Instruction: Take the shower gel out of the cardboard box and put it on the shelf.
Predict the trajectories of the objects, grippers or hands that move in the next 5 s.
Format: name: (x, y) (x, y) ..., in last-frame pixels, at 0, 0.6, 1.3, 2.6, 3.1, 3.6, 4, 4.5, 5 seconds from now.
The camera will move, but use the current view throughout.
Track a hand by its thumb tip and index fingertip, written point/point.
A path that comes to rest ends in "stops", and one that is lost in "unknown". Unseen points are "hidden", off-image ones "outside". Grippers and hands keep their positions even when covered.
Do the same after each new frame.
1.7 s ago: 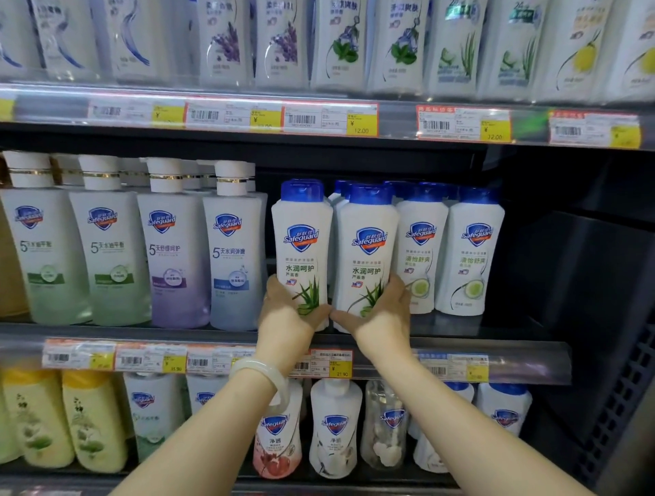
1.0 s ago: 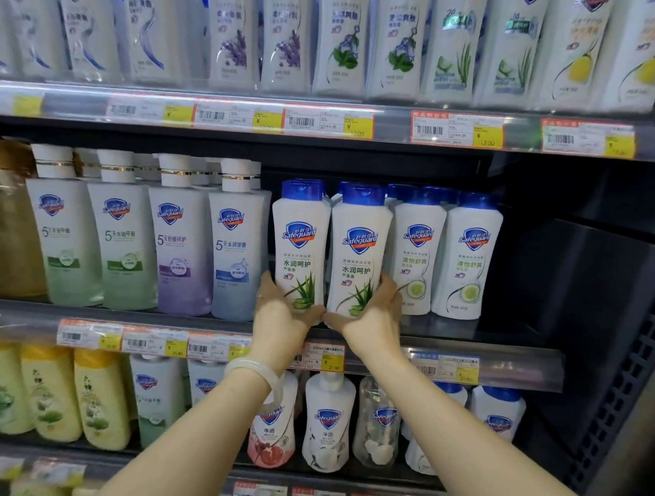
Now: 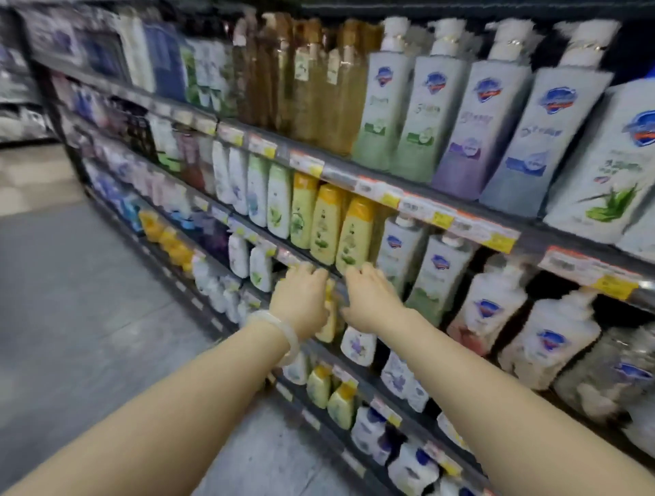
white cucumber shower gel bottle: hidden (204, 388) (204, 388) (209, 391) (212, 382) (221, 310) (205, 236) (128, 246) (266, 277)
white cucumber shower gel bottle: hidden (172, 415) (172, 415) hidden (189, 411) (202, 351) (183, 271) (87, 306) (244, 436)
left hand: (325, 298)/(321, 282) (102, 332)/(98, 314) (169, 277)/(176, 274) (196, 393)/(215, 384) (196, 390)/(212, 378) (203, 325)/(219, 313) (181, 255)/(210, 246) (90, 295)/(138, 264) (248, 353)/(273, 288)
right hand: (344, 301)/(346, 276) (130, 327)/(144, 310) (184, 280)/(197, 278) unknown

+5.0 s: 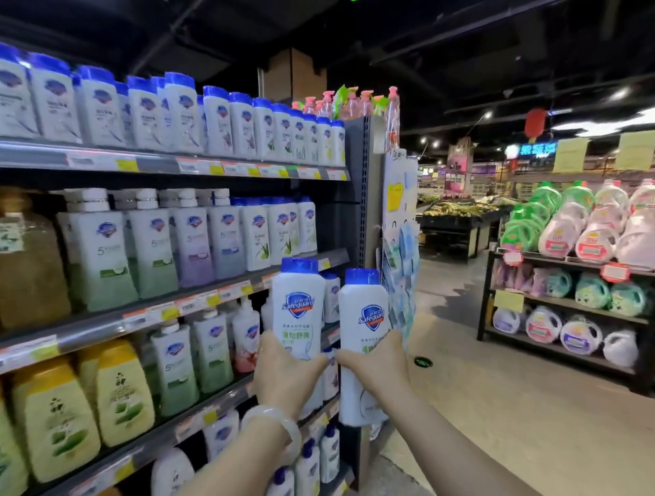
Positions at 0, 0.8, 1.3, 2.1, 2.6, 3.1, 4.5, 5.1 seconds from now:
white cucumber shower gel bottle: (298, 329) (322, 253) (313, 245) (311, 219) (300, 228) (299, 228) (306, 225) (306, 225)
white cucumber shower gel bottle: (363, 346) (360, 247) (334, 218) (323, 221) (319, 224) (320, 224) (325, 223) (325, 223)
left hand: (327, 353)/(292, 340) (338, 263)/(319, 259) (324, 255)/(307, 250) (318, 232)/(305, 226) (314, 239)/(292, 234) (310, 245)/(291, 242) (275, 253)/(250, 252) (289, 247)/(271, 239)
right hand: (335, 353)/(370, 339) (342, 258)/(355, 249) (320, 223)/(330, 218) (313, 238)/(315, 236) (309, 243)/(316, 234) (312, 248)/(321, 234) (276, 248)/(287, 235) (302, 238)/(307, 226)

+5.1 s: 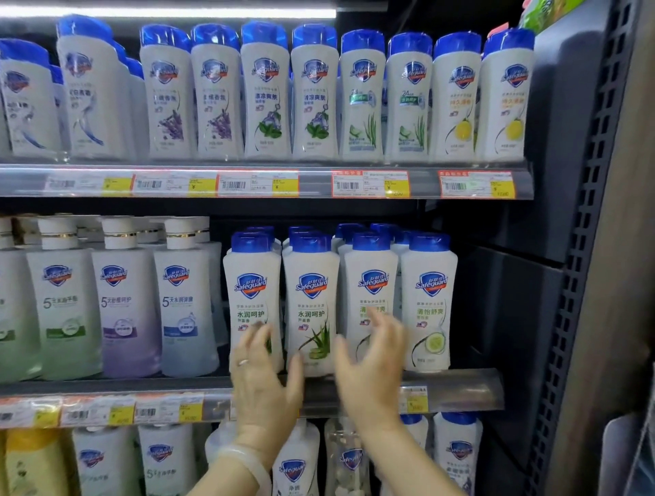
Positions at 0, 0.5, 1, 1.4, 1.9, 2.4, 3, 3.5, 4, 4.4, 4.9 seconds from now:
white cucumber shower gel bottle: (428, 303) (426, 301) (425, 301) (417, 312) stops
blue pump bottle: (186, 301) (186, 301) (186, 301) (186, 301) (186, 301) (193, 293) (179, 296) (169, 301) stops
green pump bottle: (10, 304) (10, 304) (10, 304) (10, 304) (10, 304) (10, 304) (10, 304) (10, 304) (6, 301) (3, 303) outside
left hand: (296, 350)/(266, 323) (395, 327)/(340, 318) (395, 336)/(340, 323) (329, 376)/(291, 358) (108, 387)/(48, 373) (150, 334)/(105, 314) (135, 343)/(95, 324) (92, 335)/(42, 314) (32, 332)/outside (41, 347)/(1, 333) (57, 361)/(32, 332)
right hand: (337, 334)/(368, 305) (392, 331)/(442, 308) (394, 343)/(443, 308) (355, 357)/(369, 321) (161, 382)/(205, 322) (158, 338)/(214, 321) (154, 344)/(209, 312) (93, 353)/(153, 306) (90, 348)/(153, 303) (95, 347)/(155, 299) (159, 350)/(211, 311)

